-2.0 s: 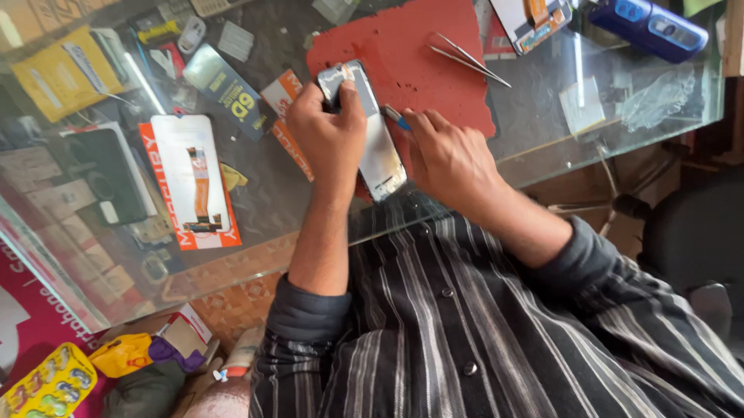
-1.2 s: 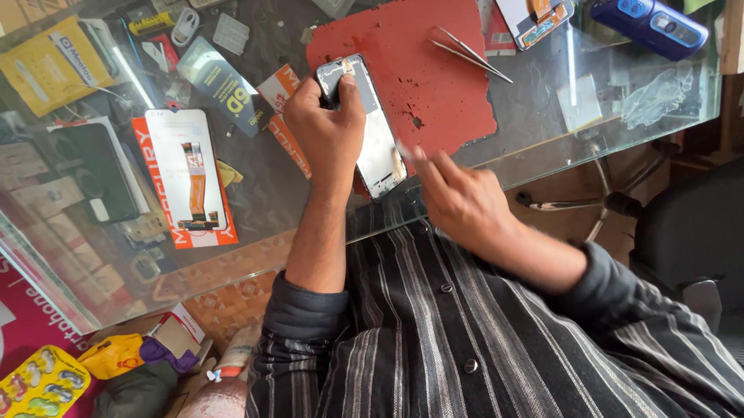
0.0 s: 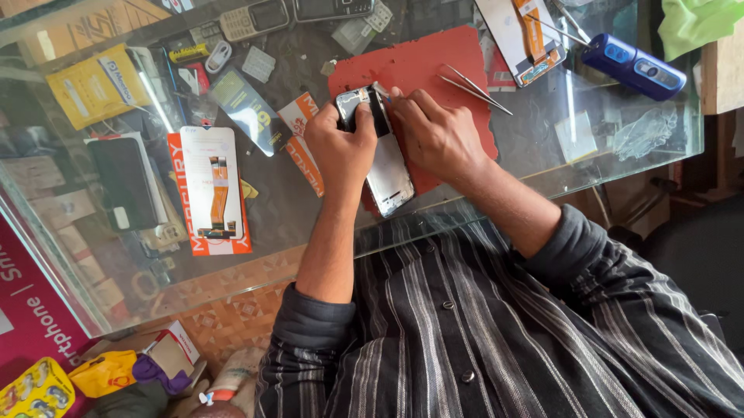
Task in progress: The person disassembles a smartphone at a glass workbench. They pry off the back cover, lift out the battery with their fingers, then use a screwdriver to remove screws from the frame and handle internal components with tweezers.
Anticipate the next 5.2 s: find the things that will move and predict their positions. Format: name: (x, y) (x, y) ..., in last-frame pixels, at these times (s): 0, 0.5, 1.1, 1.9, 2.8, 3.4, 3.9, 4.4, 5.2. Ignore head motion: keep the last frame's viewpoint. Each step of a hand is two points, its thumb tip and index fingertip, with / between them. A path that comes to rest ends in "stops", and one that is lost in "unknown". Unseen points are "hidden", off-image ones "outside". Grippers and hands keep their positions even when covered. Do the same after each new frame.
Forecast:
blue-handled craft knife: (386, 98) (385, 99) (402, 132) (393, 116) (460, 99) (508, 88) stops
metal tweezers: (475, 91) (475, 91) (475, 91) (475, 91) (449, 80) (390, 94) hidden hidden hidden
left hand: (363, 103)/(359, 115) (364, 103)/(360, 110) (362, 99)/(358, 110) (359, 95)/(351, 110) (367, 99)/(361, 107) (369, 105)/(365, 108) (369, 106)/(367, 104) (365, 103)/(360, 95) (361, 103)/(356, 114)
right hand: (407, 123)/(395, 92) (405, 120)/(398, 91) (414, 139)/(404, 117) (406, 148)/(403, 113) (456, 95)/(455, 78) (395, 102)/(395, 97) (402, 117)/(400, 103) (425, 185)/(415, 155) (405, 147)/(400, 122)

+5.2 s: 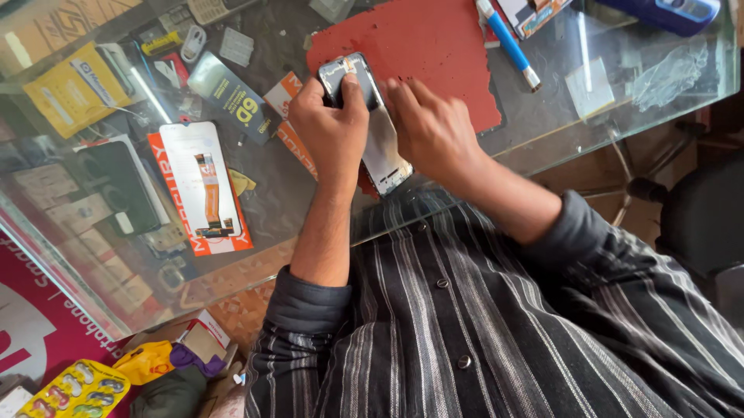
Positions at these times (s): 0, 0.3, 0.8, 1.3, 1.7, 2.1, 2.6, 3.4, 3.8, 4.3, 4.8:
right hand: (402, 118)/(394, 91) (386, 81)/(375, 58) (390, 88)/(379, 63) (398, 104)/(388, 81) (441, 186)/(425, 153) (389, 77)/(376, 52) (386, 77)/(371, 47) (390, 76)/(376, 47) (390, 84)/(370, 50) (393, 82)/(385, 62) (400, 88)/(395, 77)

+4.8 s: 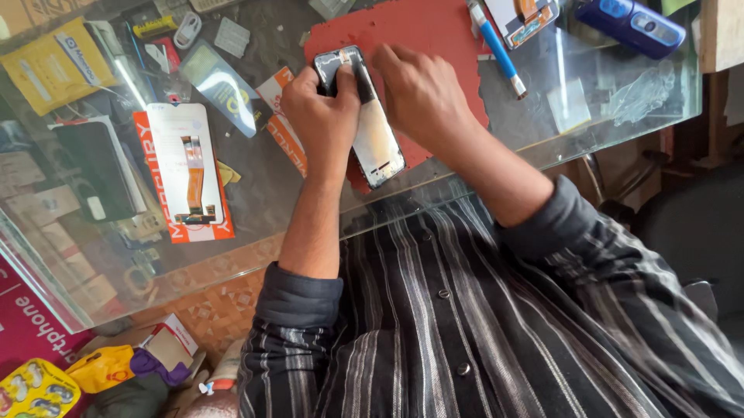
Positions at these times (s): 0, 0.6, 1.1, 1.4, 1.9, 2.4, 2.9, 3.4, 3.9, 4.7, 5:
opened smartphone frame: (360, 116) (321, 95) (298, 114) (317, 126) (338, 129) (340, 133) (339, 136) (337, 141) (332, 139) (334, 144) (350, 143)
metal tweezers: hidden (462, 132) (425, 127) (415, 103) (403, 95) (404, 95) (406, 117) (408, 145) (408, 142) (455, 41) (461, 66)
left hand: (344, 67)/(339, 84) (294, 55)/(287, 43) (278, 99)/(244, 100) (304, 124)/(266, 123) (326, 126)/(292, 126) (327, 131)/(295, 134) (327, 137)/(297, 144) (323, 146)/(293, 156) (315, 143)/(286, 151) (330, 152)/(287, 147) (342, 152)/(300, 142)
right hand: (392, 91)/(388, 80) (449, 160)/(443, 137) (411, 146)/(411, 128) (401, 124)/(401, 108) (410, 121)/(403, 107) (412, 124)/(404, 108) (414, 143)/(409, 127) (418, 176)/(410, 150) (413, 166)/(407, 137) (459, 86)/(456, 56) (494, 80)/(502, 58)

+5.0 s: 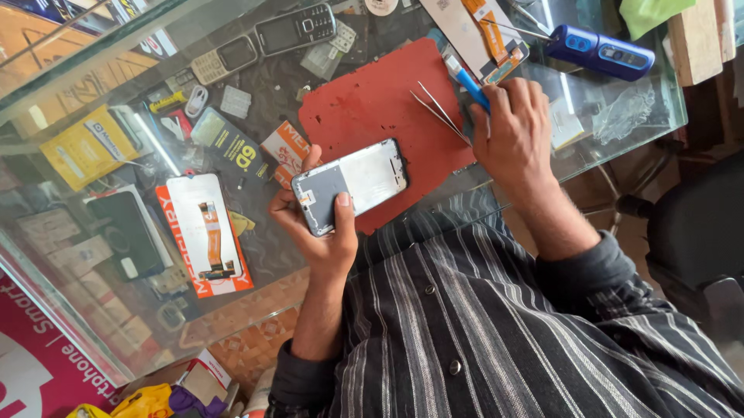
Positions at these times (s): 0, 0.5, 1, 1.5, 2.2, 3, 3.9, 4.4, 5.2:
opened smartphone frame: (350, 186) (357, 192) (356, 193) (352, 191) (340, 176) (322, 141) (341, 183) (341, 181) (361, 166)
blue-handled craft knife: (474, 92) (441, 193) (417, 189) (408, 168) (394, 142) (359, 128) (400, 151) (402, 184) (396, 163)
left hand: (343, 195)/(304, 191) (353, 201)/(306, 174) (352, 202)/(312, 179) (346, 197)/(305, 173) (324, 175)/(286, 142) (303, 137)/(286, 94) (334, 185)/(297, 153) (334, 183)/(297, 151) (359, 193)/(332, 189)
right hand: (481, 109)/(485, 89) (450, 204)/(437, 176) (435, 212)/(420, 176) (433, 208)/(415, 167) (417, 172)/(399, 139) (408, 155)/(374, 123) (422, 188)/(404, 147) (424, 198)/(401, 160) (378, 180)/(388, 149)

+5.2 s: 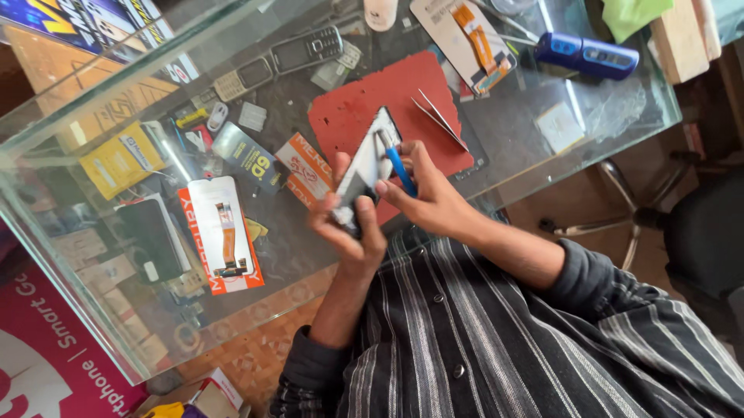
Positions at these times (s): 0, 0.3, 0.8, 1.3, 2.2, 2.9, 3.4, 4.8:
opened smartphone frame: (366, 172) (356, 149) (362, 156) (369, 156) (365, 158) (361, 156) (358, 158) (376, 146)
blue-handled craft knife: (399, 167) (371, 143) (371, 142) (365, 108) (388, 127) (415, 175) (435, 162) (438, 53)
left hand: (365, 198)/(338, 193) (372, 187)/(339, 182) (378, 172)/(333, 138) (382, 175)/(336, 122) (379, 177)/(332, 129) (376, 176)/(328, 126) (374, 178)/(324, 127) (376, 141)/(335, 103)
right hand: (383, 186)/(393, 156) (362, 166)/(364, 125) (379, 159)/(360, 131) (392, 136)/(368, 96) (397, 160)/(371, 115) (426, 200)/(395, 153) (444, 188)/(429, 150) (450, 77)/(442, 57)

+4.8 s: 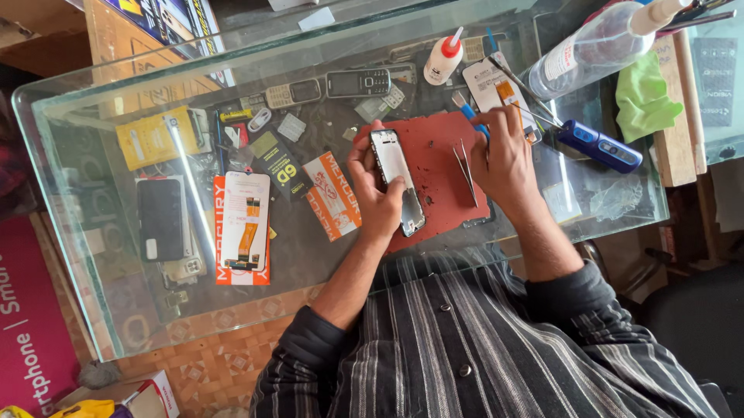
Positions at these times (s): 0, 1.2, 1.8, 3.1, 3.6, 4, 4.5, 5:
blue-handled craft knife: (473, 117) (469, 136) stops
metal tweezers: (466, 172) (423, 153) (413, 156) (407, 145) (405, 138) (404, 136) (408, 142) (412, 148)
right hand: (477, 139)/(474, 121) (408, 147)/(414, 141) (419, 164)/(407, 149) (413, 157)/(404, 140) (405, 148)/(400, 138) (405, 150)/(401, 138) (408, 149)/(399, 133) (409, 154)/(402, 138)

